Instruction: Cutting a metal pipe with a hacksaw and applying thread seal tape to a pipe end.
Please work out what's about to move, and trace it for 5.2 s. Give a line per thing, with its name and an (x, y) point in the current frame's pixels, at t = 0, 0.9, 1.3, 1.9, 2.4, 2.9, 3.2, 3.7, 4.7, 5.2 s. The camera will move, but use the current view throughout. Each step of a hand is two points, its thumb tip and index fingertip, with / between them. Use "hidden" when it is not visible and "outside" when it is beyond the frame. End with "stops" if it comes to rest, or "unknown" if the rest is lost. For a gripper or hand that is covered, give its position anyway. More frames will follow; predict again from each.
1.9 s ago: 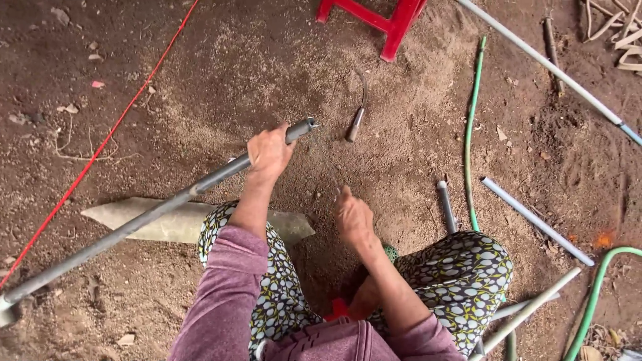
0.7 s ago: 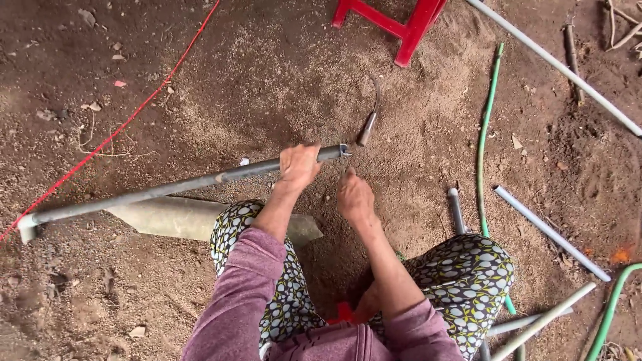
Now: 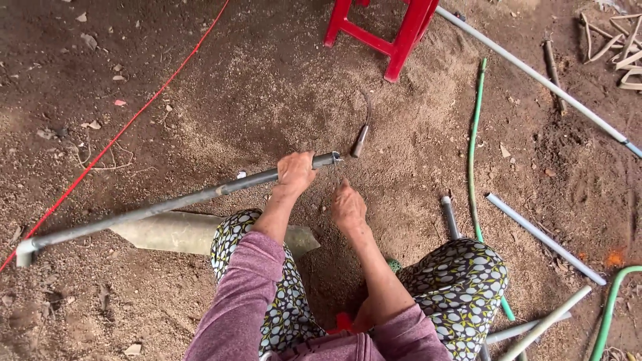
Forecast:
long grey pipe with elbow fitting: (183, 202) (179, 209) (186, 213) (197, 212) (200, 212) (221, 209) (231, 212) (220, 212) (204, 215) (210, 217)
hacksaw blade with wrapped handle: (336, 163) (338, 165) (346, 169) (356, 132) (384, 140) (360, 142) (369, 139) (364, 140) (359, 149) (355, 143)
left hand: (312, 171)/(311, 161) (318, 181)/(313, 176) (324, 181)/(319, 172) (321, 178)/(317, 173) (320, 183)/(309, 165) (335, 174)/(327, 164) (350, 169)/(342, 165) (353, 163)/(341, 155) (336, 156)/(332, 151) (333, 154)/(332, 155)
right hand: (339, 188)/(339, 194) (340, 189)/(342, 192) (344, 191)/(346, 194) (357, 190)/(346, 193) (381, 202)/(365, 205) (377, 207)/(372, 207) (387, 206)/(383, 203) (382, 199)/(381, 198) (374, 194)/(372, 196) (373, 186)/(372, 190)

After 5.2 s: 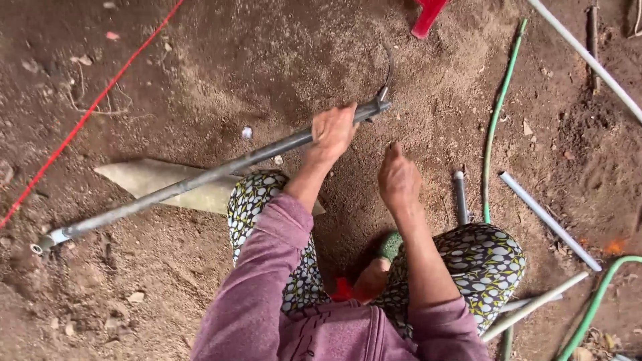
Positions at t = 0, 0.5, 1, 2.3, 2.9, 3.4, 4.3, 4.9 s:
long grey pipe with elbow fitting: (216, 173) (211, 166) (208, 167) (204, 167) (209, 179) (203, 170) (192, 176) (205, 181)
hacksaw blade with wrapped handle: (381, 105) (379, 116) (377, 126) (371, 132) (371, 131) (367, 124) (361, 146) (373, 129)
left hand: (355, 116)/(355, 116) (344, 115)/(342, 110) (346, 121)/(342, 117) (337, 117)/(334, 110) (338, 120)/(334, 116) (335, 117)/(331, 114) (331, 120)/(328, 117) (346, 134)/(342, 132)
right hand: (396, 155)/(392, 159) (386, 180)/(386, 172) (386, 179)/(384, 171) (387, 174)/(377, 178) (383, 171)/(375, 176) (380, 170)/(375, 167) (380, 183)/(373, 194) (382, 169)/(378, 172)

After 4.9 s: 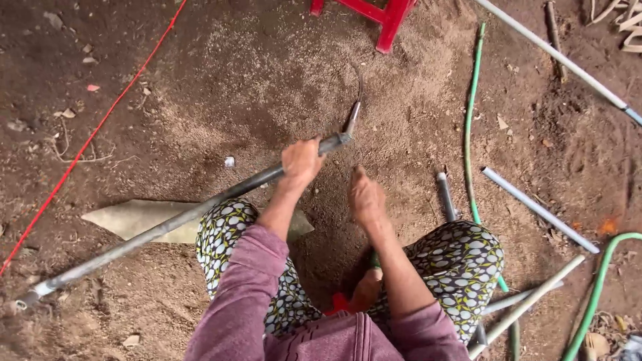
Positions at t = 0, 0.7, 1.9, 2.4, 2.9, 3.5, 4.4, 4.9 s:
long grey pipe with elbow fitting: (189, 216) (186, 221) (180, 218) (179, 219) (177, 223) (177, 221) (181, 222) (185, 220)
hacksaw blade with wrapped handle: (346, 143) hidden (334, 123) (363, 122) (359, 122) (398, 124) (390, 121) (358, 117)
left hand: (321, 152)/(317, 151) (324, 162)/(316, 162) (315, 155)/(311, 151) (319, 158)/(315, 151) (320, 161)/(316, 152) stops
right hand: (360, 180)/(358, 184) (360, 171)/(350, 201) (361, 187)/(353, 182) (384, 189)/(374, 198) (377, 190)/(365, 197) (390, 188)/(381, 183) (377, 178)/(375, 171) (361, 179)/(355, 176)

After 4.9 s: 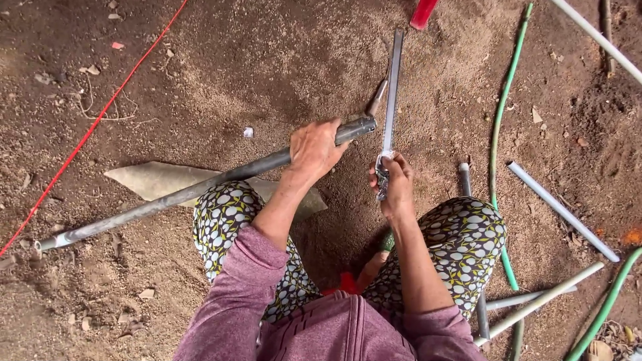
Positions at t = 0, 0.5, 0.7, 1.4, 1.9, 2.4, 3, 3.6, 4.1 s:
hacksaw blade with wrapped handle: (392, 95) (368, 91) (359, 94) (339, 109) (323, 110) (338, 129) (327, 120) stops
left hand: (345, 143)/(338, 130) (348, 142)/(341, 132) (351, 143)/(342, 134) (343, 150)/(354, 130) (346, 154)/(353, 136) (350, 149)/(353, 138) stops
right hand: (387, 161)/(382, 157) (372, 157)/(368, 155) (376, 158)/(372, 156) (370, 162)/(374, 155) (367, 167)/(370, 160) (379, 167)/(380, 160) (391, 170)/(394, 168) (388, 164)/(387, 160) (368, 168)/(372, 163)

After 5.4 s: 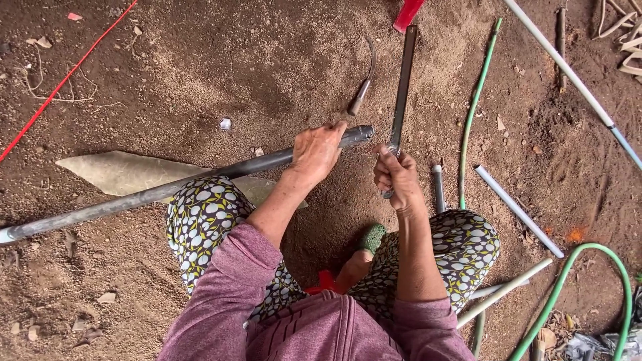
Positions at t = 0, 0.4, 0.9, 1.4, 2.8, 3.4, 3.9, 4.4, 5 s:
long grey pipe with elbow fitting: (183, 187) (181, 186) (180, 182) (182, 180) (174, 176) (174, 177) stops
hacksaw blade with wrapped handle: (402, 90) (401, 88) (399, 79) (369, 120) (362, 130) (360, 125) (360, 125) (362, 118) (358, 116)
left hand: (336, 144)/(339, 131) (333, 145)/(339, 129) (334, 139)/(336, 129) (340, 129)/(338, 119) (336, 121)/(332, 110) (338, 130)/(334, 118) (339, 131)/(334, 121) (336, 130)/(335, 121) (338, 126)/(335, 123)
right hand: (385, 151)/(377, 153) (385, 152)/(375, 154) (392, 152)/(381, 155) (376, 171)/(376, 172) (373, 174)/(371, 175) (366, 166)/(365, 171) (365, 167)/(363, 173) (368, 160)/(363, 161) (371, 158)/(364, 162)

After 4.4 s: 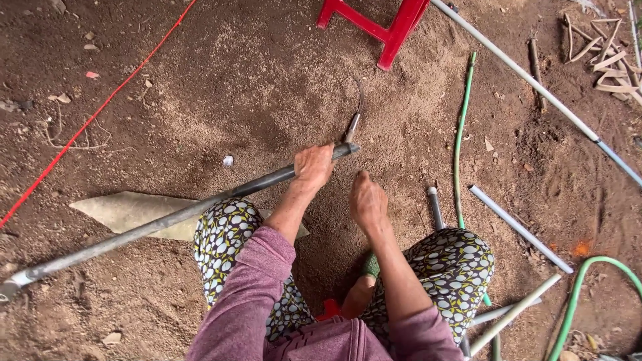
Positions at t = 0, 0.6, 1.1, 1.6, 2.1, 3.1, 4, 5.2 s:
hacksaw blade with wrapped handle: (352, 148) (348, 147) (349, 163) (353, 153) (350, 151) (347, 172) (350, 157) (350, 159)
right hand: (361, 187)/(356, 188) (363, 185)/(357, 189) (362, 195)/(358, 205) (365, 187)/(357, 197) (363, 181)/(356, 195) (364, 207)/(358, 213) (363, 194)/(358, 199) (363, 198)/(361, 203)

